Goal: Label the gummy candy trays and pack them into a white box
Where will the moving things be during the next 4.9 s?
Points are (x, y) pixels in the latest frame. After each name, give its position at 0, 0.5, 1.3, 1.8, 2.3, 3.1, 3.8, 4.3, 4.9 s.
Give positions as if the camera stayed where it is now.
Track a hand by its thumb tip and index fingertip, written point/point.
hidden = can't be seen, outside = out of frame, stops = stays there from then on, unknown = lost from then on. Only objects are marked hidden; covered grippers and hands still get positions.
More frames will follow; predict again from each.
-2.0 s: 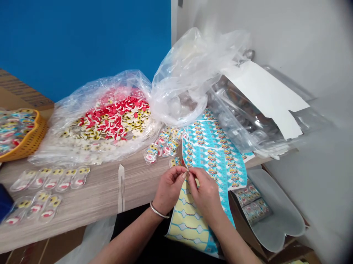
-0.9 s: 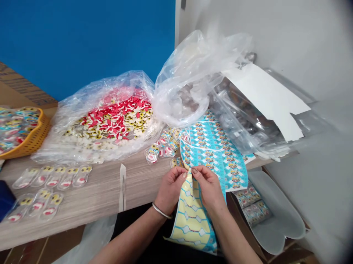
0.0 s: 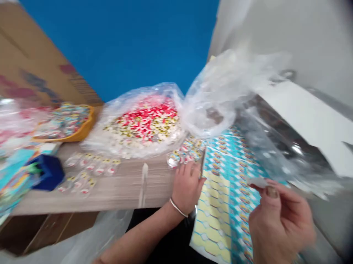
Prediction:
blue and yellow label sheet: (226, 214) (221, 199) stops
clear gummy candy tray: (112, 167) (112, 167) (151, 180) (152, 183) (149, 181) (153, 185) (151, 185) (151, 183) (155, 181)
blue printed label strip: (257, 183) (219, 179) (177, 175) (146, 181) (149, 179) (154, 175) (148, 173) (153, 189) (156, 183)
left hand: (201, 177)/(198, 161) (76, 182)/(80, 174) (149, 185)/(143, 172) (145, 191)/(147, 191) (133, 187)/(139, 184) (144, 181)/(149, 177) (141, 181)/(145, 178) (147, 190)/(148, 196) (149, 180)/(150, 177)

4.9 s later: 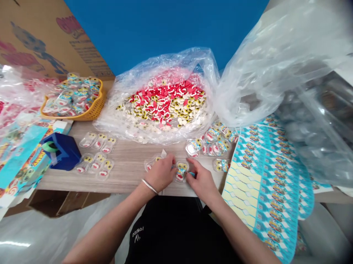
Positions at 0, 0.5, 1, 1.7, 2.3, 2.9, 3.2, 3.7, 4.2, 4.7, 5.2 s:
blue and yellow label sheet: (258, 202) (258, 202) (258, 202) (258, 202) (258, 202) (258, 202) (258, 202) (258, 202) (266, 209) (273, 211) (265, 214)
clear gummy candy tray: (181, 171) (177, 182) (168, 203) (209, 201) (206, 180) (211, 186) (204, 179) hidden hidden hidden hidden
blue printed label strip: (182, 172) (176, 181) (168, 199) (202, 193) (201, 179) (210, 185) (203, 179) hidden hidden hidden hidden
left hand: (174, 168)/(175, 166) (164, 190)/(158, 194) (168, 198)/(168, 200) (207, 199)/(210, 195) (208, 180)/(198, 173) (213, 184)/(210, 177) (206, 184)/(207, 183) (206, 183)/(205, 176) (249, 183)/(239, 174) (259, 182)/(252, 175) (260, 181)/(251, 177)
right hand: (189, 173)/(186, 160) (185, 182)/(181, 172) (176, 200)/(172, 184) (216, 202)/(212, 199) (213, 179)/(208, 176) (215, 187)/(210, 188) (208, 177)/(204, 182) (254, 151)/(247, 150) (269, 193)/(265, 185) (259, 178)/(254, 173) (269, 173)/(260, 175)

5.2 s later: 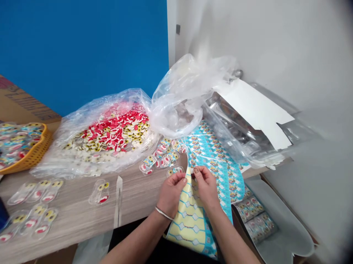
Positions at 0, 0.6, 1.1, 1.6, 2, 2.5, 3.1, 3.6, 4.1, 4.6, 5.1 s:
blue and yellow label sheet: (202, 205) (199, 202) (196, 187) stops
clear gummy candy tray: (99, 192) (99, 192) (99, 192) (106, 200) (110, 198) (128, 203) (123, 203) (129, 201) (132, 201) (122, 224) (120, 228)
blue printed label strip: hidden (205, 168) (62, 205) (78, 186) (83, 190) (111, 190) (124, 210) (129, 204) (133, 201) (119, 222) (116, 234)
left hand: (190, 179)/(188, 178) (194, 187)/(199, 187) (65, 217)/(71, 217) (75, 197)/(84, 196) (79, 203)/(88, 203) (107, 201)/(115, 200) (113, 215)/(114, 227) (122, 205)/(119, 203) (126, 200)/(122, 201) (111, 239)/(106, 258) (118, 236)/(118, 234)
right hand: (195, 170)/(192, 173) (211, 170)/(212, 167) (102, 217)/(95, 203) (109, 208)/(106, 190) (113, 205)/(112, 189) (132, 211)/(132, 195) (133, 205)/(131, 204) (135, 201)/(136, 196) (138, 195)/(139, 187) (130, 216)/(131, 211) (125, 224)/(125, 222)

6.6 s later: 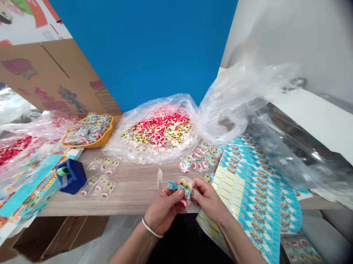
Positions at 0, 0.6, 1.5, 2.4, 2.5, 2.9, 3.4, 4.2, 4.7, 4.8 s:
clear gummy candy tray: (184, 194) (189, 187) (192, 190) (205, 177) (206, 178) (210, 184) (208, 186) (195, 190) (186, 187) (177, 179)
blue printed label strip: (181, 189) (186, 187) (192, 190) (205, 176) (206, 177) (209, 182) (208, 187) (195, 191) (186, 187) (177, 178)
left hand: (185, 191)/(186, 190) (190, 186)/(185, 185) (189, 186)/(190, 184) (208, 178)/(200, 174) (209, 179)/(201, 175) (214, 187)/(206, 180) (211, 190)/(206, 186) (198, 186)/(195, 185) (187, 178)/(183, 175) (181, 173)/(174, 169)
right hand: (189, 190)/(190, 195) (193, 185)/(193, 186) (194, 186)/(193, 187) (216, 181)/(213, 169) (209, 192)/(215, 168) (207, 202)/(217, 169) (216, 184)/(214, 182) (199, 188)/(199, 185) (189, 187)/(190, 180) (190, 186)/(191, 176)

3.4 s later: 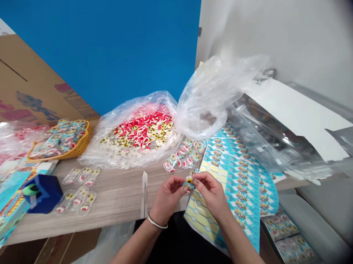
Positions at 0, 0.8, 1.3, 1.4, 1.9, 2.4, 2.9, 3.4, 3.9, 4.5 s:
blue and yellow label sheet: (225, 199) (225, 199) (225, 199) (225, 199) (227, 206) (237, 206) (230, 201) (232, 200) (232, 198) (229, 195)
clear gummy candy tray: (189, 184) (176, 190) (169, 188) (161, 180) (155, 178) stops
blue printed label strip: (189, 185) (177, 191) (169, 187) (161, 180) (156, 176) stops
left hand: (190, 188)/(186, 184) (178, 186)/(176, 184) (168, 179)/(165, 176) (163, 174)/(157, 170) (211, 175)/(212, 165) (218, 171)/(216, 169) (217, 173)/(213, 169) (215, 170)/(214, 170) (215, 169)/(212, 169) (212, 167)/(208, 168)
right hand: (195, 182)/(194, 179) (179, 187)/(180, 184) (171, 187)/(172, 180) (172, 187)/(173, 176) (226, 192)/(226, 183) (220, 168)/(215, 164) (218, 164)/(215, 167) (215, 169)/(211, 168) stops

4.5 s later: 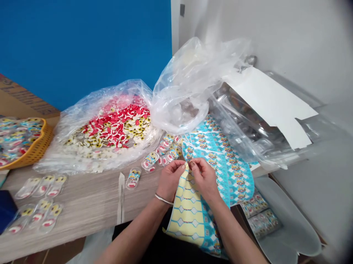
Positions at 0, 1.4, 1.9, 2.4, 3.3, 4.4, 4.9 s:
blue and yellow label sheet: (199, 199) (198, 197) (106, 220) stops
clear gummy candy tray: (51, 218) hidden hidden (65, 219) (92, 211) (112, 213) (128, 209)
blue printed label strip: hidden (231, 152) (195, 165) (157, 180) (74, 239) (73, 225) (124, 212)
left hand: (189, 165)/(186, 165) (181, 171)/(186, 168) (44, 213)/(53, 201) (60, 216)/(54, 205) (72, 235)/(81, 233) (70, 225)/(76, 222) (121, 219)/(122, 218)
right hand: (193, 163)/(190, 164) (247, 158)/(245, 163) unknown

